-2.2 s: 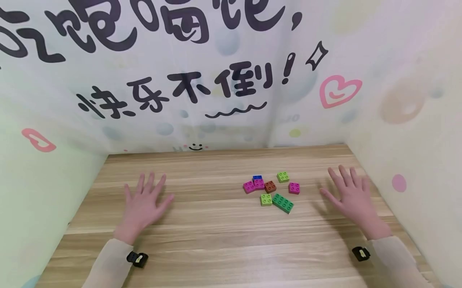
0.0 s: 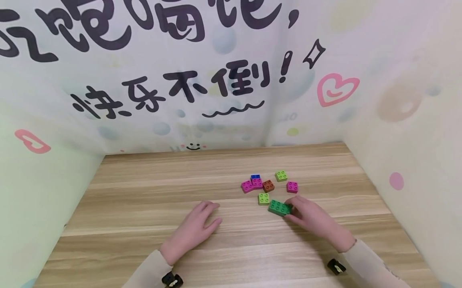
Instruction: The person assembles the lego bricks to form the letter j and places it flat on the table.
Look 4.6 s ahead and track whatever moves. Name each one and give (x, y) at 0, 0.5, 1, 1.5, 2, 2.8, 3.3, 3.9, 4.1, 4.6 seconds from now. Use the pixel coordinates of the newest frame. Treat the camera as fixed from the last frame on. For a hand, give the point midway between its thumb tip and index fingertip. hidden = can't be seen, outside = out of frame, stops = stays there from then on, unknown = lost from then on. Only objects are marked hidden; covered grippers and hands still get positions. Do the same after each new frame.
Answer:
long dark green lego brick: (280, 209) (266, 214) (252, 222) (244, 223) stops
left hand: (219, 212) (227, 216) (236, 220) (239, 224) stops
right hand: (284, 211) (271, 216) (256, 222) (249, 224) (248, 224) (259, 217) (284, 195) (293, 186) (291, 187) (290, 189)

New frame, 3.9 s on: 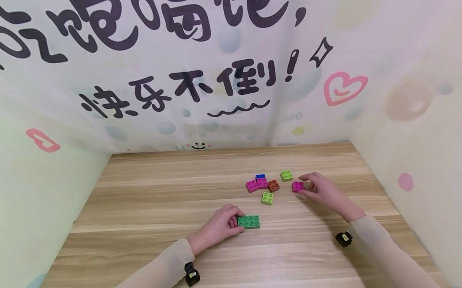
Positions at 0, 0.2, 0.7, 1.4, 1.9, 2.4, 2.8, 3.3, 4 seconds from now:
magenta square lego brick: (297, 186) (297, 186) (297, 188) (295, 193) (286, 199) (276, 208) (267, 215) (261, 218) (259, 218)
right hand: (299, 186) (296, 187) (296, 189) (292, 195) (283, 201) (273, 211) (264, 218) (258, 220) (256, 220)

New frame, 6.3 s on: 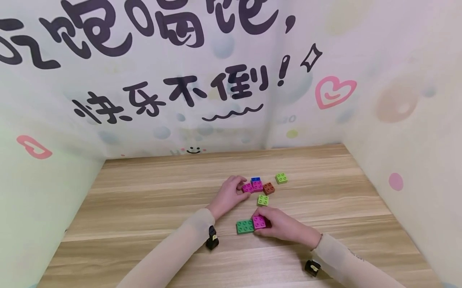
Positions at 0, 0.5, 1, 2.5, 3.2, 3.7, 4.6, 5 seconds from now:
magenta square lego brick: (247, 189) (248, 189) (244, 197) (236, 223) stops
left hand: (248, 187) (249, 191) (245, 197) (238, 225) (240, 227) (239, 227) (242, 227) (245, 225)

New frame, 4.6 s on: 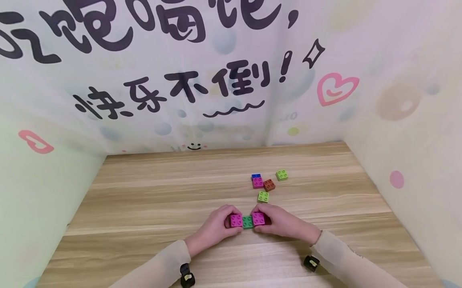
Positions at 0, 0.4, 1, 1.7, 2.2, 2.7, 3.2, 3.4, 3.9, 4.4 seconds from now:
left hand: (242, 223) (246, 221) (252, 219) stops
right hand: (252, 223) (254, 222) (253, 220) (254, 220) (267, 208) (281, 188) (285, 176) (285, 174) (281, 175) (282, 177)

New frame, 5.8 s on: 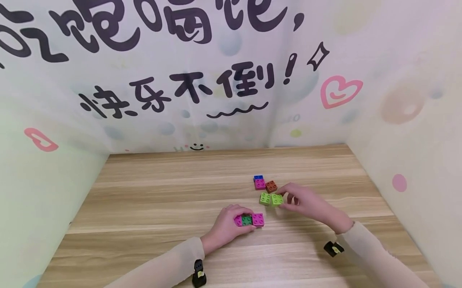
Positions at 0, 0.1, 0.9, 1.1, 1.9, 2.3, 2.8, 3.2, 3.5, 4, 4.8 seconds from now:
lime green square lego brick: (277, 199) (275, 200) (262, 213) (261, 214) stops
right hand: (277, 200) (275, 201) (263, 214) (261, 215) (257, 218) (256, 218) (257, 218) (266, 211) (272, 200) (273, 186) (271, 186)

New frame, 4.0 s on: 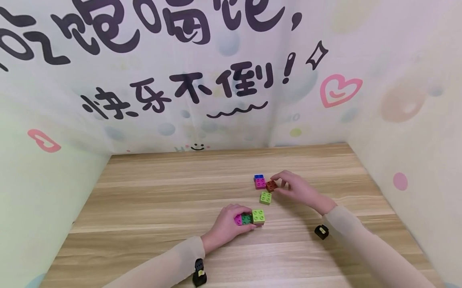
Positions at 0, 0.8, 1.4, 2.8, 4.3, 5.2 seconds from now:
brown square lego brick: (271, 186) (271, 186) (275, 187) (281, 194) (263, 209) (259, 212)
right hand: (273, 185) (271, 186) (276, 187) (282, 195) (263, 210) (259, 214)

